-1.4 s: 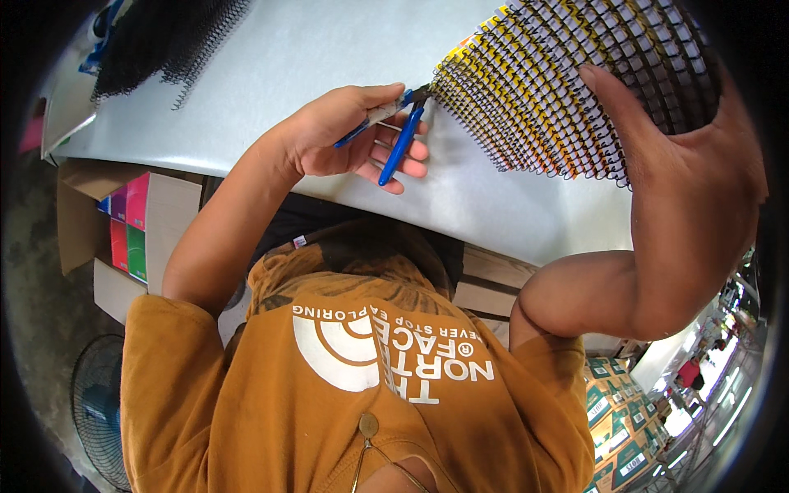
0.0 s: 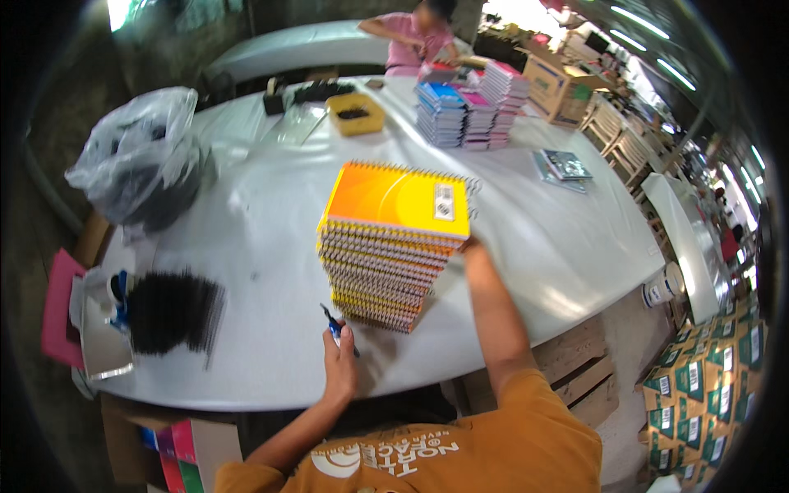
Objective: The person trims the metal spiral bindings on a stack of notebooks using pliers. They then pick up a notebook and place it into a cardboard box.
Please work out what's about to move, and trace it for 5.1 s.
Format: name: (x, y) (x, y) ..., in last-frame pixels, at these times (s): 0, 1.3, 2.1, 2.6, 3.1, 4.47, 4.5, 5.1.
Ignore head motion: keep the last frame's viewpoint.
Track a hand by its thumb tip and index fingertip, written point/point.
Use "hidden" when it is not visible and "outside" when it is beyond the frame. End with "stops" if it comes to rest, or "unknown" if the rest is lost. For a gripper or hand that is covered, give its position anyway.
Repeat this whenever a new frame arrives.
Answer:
blue-handled pliers: (335, 329) hidden hidden (271, 287) (253, 305) stops
stack of yellow-orange spiral notebooks: (388, 246) (368, 235) (337, 231) (340, 230) (348, 234) (361, 229) stops
left hand: (337, 328)/(338, 327) (319, 236)/(330, 231) (306, 215)/(306, 199) (259, 268)/(247, 262) (278, 213)/(296, 204) (274, 264)/(307, 261) (278, 263)/(311, 261) (264, 264)/(269, 259)
right hand: (438, 173)/(415, 177) (412, 252)/(419, 219) (400, 217)/(417, 148) (446, 193)/(402, 184) (405, 162)/(383, 167) (408, 288)/(421, 229) (396, 292)/(419, 230) (411, 290)/(446, 237)

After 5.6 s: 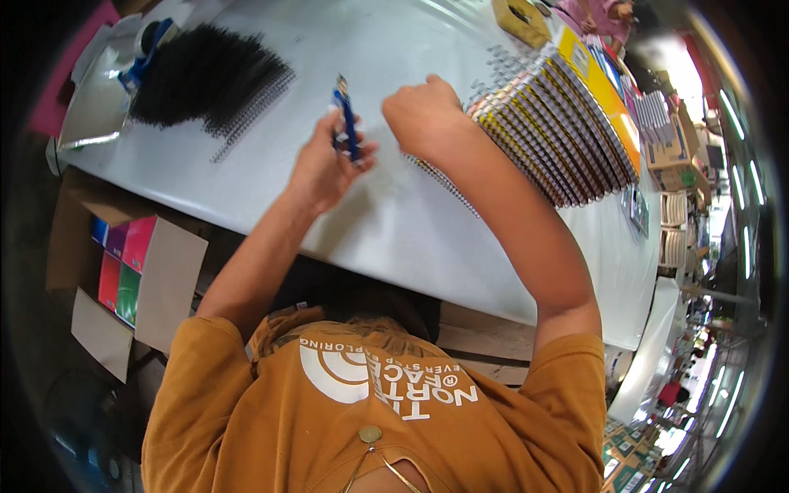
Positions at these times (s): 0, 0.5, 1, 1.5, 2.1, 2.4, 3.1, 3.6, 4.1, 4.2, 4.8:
blue-handled pliers: (346, 121) (409, 207) (410, 200) (409, 205) (405, 199) (404, 206) (412, 199) (423, 204) (419, 206) (422, 198) (428, 197)
left hand: (343, 122)/(360, 126) (414, 189)/(438, 205) (415, 176)/(435, 198) (413, 178)/(433, 207) (411, 168)/(432, 200) (411, 174)/(428, 207) (416, 174)/(437, 206) (423, 172)/(447, 207) (421, 175)/(441, 210) (422, 166)/(444, 201) (426, 169)/(452, 203)
right hand: (410, 140)/(401, 120) (420, 162)/(420, 145) (415, 154)/(418, 141) (416, 147)/(416, 141) (416, 144)/(418, 143) (418, 149)/(420, 147) (436, 140)/(427, 146) (434, 153)/(432, 143) (438, 145)/(426, 147) (438, 144)/(425, 147) (436, 150)/(433, 144)

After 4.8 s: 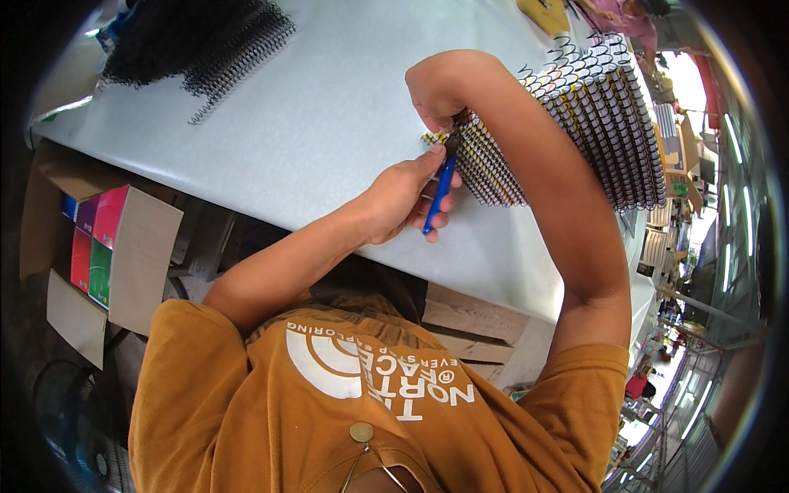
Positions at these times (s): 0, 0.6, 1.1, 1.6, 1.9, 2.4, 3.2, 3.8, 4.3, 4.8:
blue-handled pliers: (443, 180) (447, 182) (454, 174) (457, 174) (464, 173) (469, 163) (477, 167) (482, 163) (493, 166) (504, 168)
left hand: (437, 147)/(459, 186) (445, 146)/(467, 185) (446, 137)/(471, 179) (452, 136)/(474, 182) (461, 127)/(483, 172) (470, 126)/(492, 172) (471, 129)/(493, 177) (470, 117)/(504, 172) (485, 126)/(511, 180) (496, 129)/(520, 184)
right hand: (449, 127)/(444, 120) (466, 118)/(459, 110) (468, 107)/(453, 109) (479, 108)/(470, 101) (477, 107)/(477, 103) (498, 106)/(497, 94) (503, 102)/(495, 93) (500, 94)/(495, 82) (542, 100)/(538, 83) (539, 94)/(534, 77)

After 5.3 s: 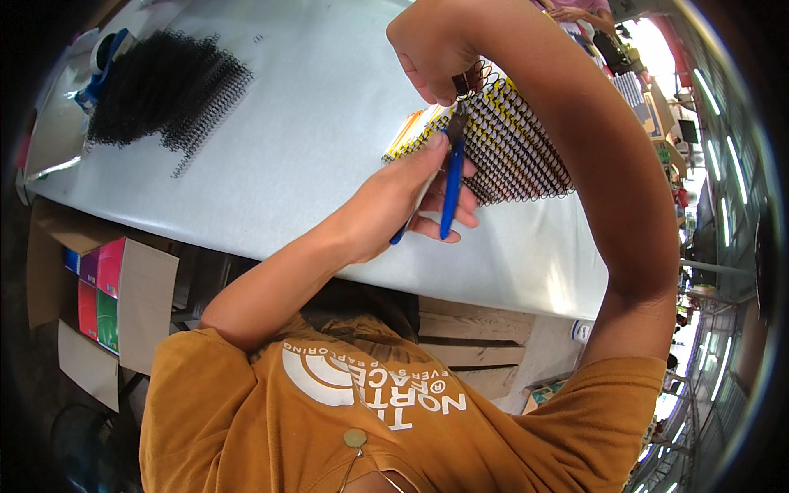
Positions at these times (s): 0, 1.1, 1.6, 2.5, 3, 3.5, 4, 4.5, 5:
blue-handled pliers: (445, 171) (459, 162) (455, 166) (447, 156) (457, 145) (464, 144) (483, 138) (468, 141) (477, 141)
bunch of black spiral wire offcuts: hidden hidden (435, 61) (438, 59) (425, 39) (423, 34) (411, 24) outside (464, 26)
left hand: (437, 132)/(473, 180) (449, 126)/(482, 170) (450, 135)/(474, 170) (436, 114)/(480, 162) (440, 102)/(481, 158) (438, 90)/(497, 147) (474, 89)/(515, 143) (470, 97)/(511, 147) (461, 95)/(509, 143)
right hand: (468, 97)/(465, 85) (491, 88)/(486, 81) (471, 78)/(450, 80) (466, 81)/(452, 79) (446, 57)/(434, 56) (436, 50)/(432, 47) (423, 40)/(424, 35) outside (432, 10)/(435, 14)

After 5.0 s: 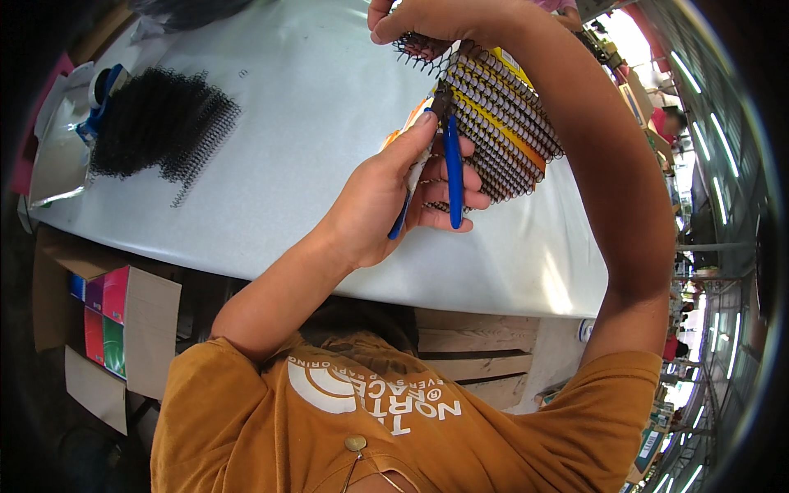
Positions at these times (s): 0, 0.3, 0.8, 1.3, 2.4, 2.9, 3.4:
blue-handled pliers: (438, 150) (432, 145) (436, 145) (437, 138) (461, 138) (431, 154) (264, 151)
bunch of black spiral wire offcuts: (417, 47) (405, 47) (382, 25) (388, 17) (411, 37) (412, 27) (619, 191)
left hand: (417, 111)/(471, 148) (418, 109)/(469, 145) (419, 111)/(468, 151) (423, 98)/(470, 139) (445, 85)/(494, 138) (404, 105)/(454, 149) (353, 169)/(347, 135)
right hand: (386, 37)/(390, 40) (372, 48)/(383, 46) (392, 47)/(384, 38) (393, 39)/(391, 31) (386, 25)/(385, 28) outside (626, 179)/(616, 165)

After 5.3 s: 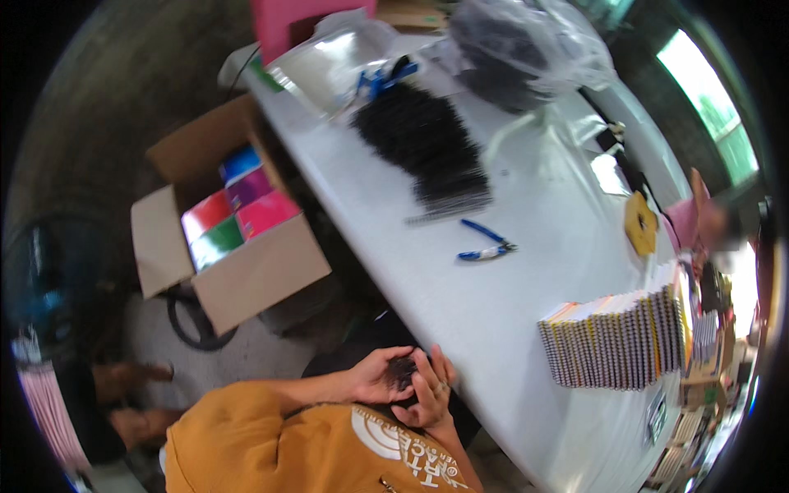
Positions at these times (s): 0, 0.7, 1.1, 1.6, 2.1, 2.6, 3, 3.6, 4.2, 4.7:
blue-handled pliers: (489, 244) (489, 244) (484, 244) (595, 304) (639, 326) (627, 323) (622, 311) (619, 305) (611, 318) (603, 311)
stack of yellow-orange spiral notebooks: (613, 341) (613, 341) (616, 307) (612, 310) (621, 302) (617, 307) stops
left hand: (404, 347)/(418, 356) (566, 141)/(555, 113) (478, 268)/(482, 237) (598, 279)/(603, 311) (641, 289)/(655, 339) (630, 287)/(641, 341) (632, 284)/(630, 328) (625, 309)/(605, 311) (619, 309)/(603, 323) (612, 317)/(590, 316)
right hand: (394, 401)/(416, 365) (555, 395)/(576, 379) (661, 311)/(677, 296) (674, 302)/(675, 301) (676, 302)/(675, 298) (665, 311)/(674, 301) (665, 313)/(675, 302) (658, 315)/(677, 300) (647, 317)/(678, 296) (641, 319)/(679, 291)

